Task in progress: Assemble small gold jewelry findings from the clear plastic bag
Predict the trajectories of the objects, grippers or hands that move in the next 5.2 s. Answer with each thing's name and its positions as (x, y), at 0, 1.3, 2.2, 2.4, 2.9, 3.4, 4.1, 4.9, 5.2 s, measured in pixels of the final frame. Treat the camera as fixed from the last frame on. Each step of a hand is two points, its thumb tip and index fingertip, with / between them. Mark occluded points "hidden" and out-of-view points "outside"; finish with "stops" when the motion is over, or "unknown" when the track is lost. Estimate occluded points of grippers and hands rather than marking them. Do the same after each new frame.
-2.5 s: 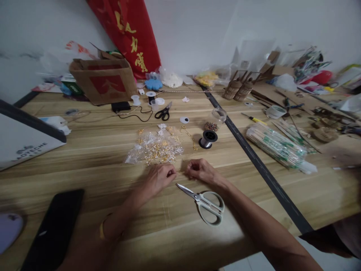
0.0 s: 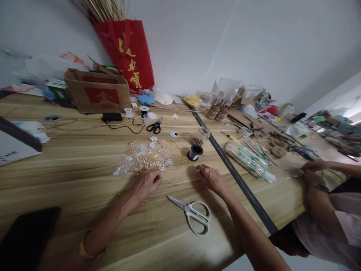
left hand: (159, 178)/(159, 183) (158, 178)/(159, 182) (158, 179)/(158, 184) (158, 179)/(158, 184) (158, 179)/(158, 184) (159, 179)/(159, 184) (182, 185)/(189, 174) (179, 187)/(174, 189) (177, 192)/(170, 193)
right hand: (200, 173)/(197, 173) (204, 166)/(202, 166) (208, 160)/(206, 163) (204, 166)/(202, 167) (194, 170)/(193, 172) (195, 179)/(197, 181) (195, 184)/(194, 186) (186, 192)/(183, 193) (184, 200)/(180, 202)

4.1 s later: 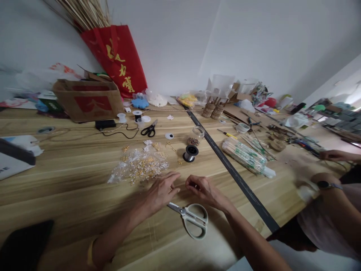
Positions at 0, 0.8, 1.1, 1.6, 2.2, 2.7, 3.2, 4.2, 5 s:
left hand: (176, 189)/(183, 177) (171, 192)/(166, 194) (168, 198)/(162, 199) (169, 185)/(167, 187) (164, 185)/(165, 187) (161, 190)/(162, 193) (161, 190)/(163, 193) (167, 189)/(167, 190) (166, 190)/(167, 190)
right hand: (188, 187)/(188, 189) (179, 196)/(176, 198) (176, 205)/(172, 208) (172, 187)/(170, 186) (169, 185)/(166, 185) (170, 186)/(169, 188) (170, 187)/(170, 189) stops

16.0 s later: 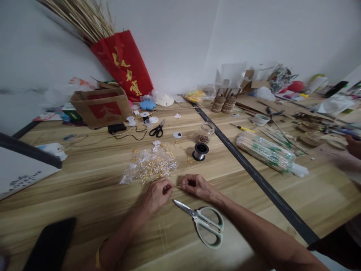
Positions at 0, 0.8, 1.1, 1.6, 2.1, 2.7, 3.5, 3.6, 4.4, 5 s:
left hand: (169, 188)/(172, 191) (173, 190)/(171, 189) (174, 188)/(171, 188) (173, 186)/(170, 189) (174, 185)/(172, 190) (176, 185)/(176, 186) (176, 185)/(173, 180) (176, 185)/(174, 181) (177, 186)/(174, 179) (176, 187)/(177, 181)

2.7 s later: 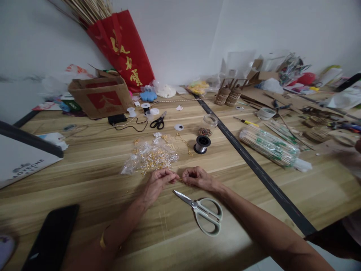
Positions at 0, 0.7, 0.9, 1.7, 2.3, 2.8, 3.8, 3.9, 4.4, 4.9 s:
left hand: (177, 176)/(176, 178) (176, 176)/(174, 171) (176, 176)/(174, 172) (177, 177)/(174, 170) (176, 178)/(177, 172) (176, 179)/(178, 173) (176, 180)/(179, 174) (177, 180)/(179, 174) (176, 181)/(179, 174) (177, 181)/(181, 180)

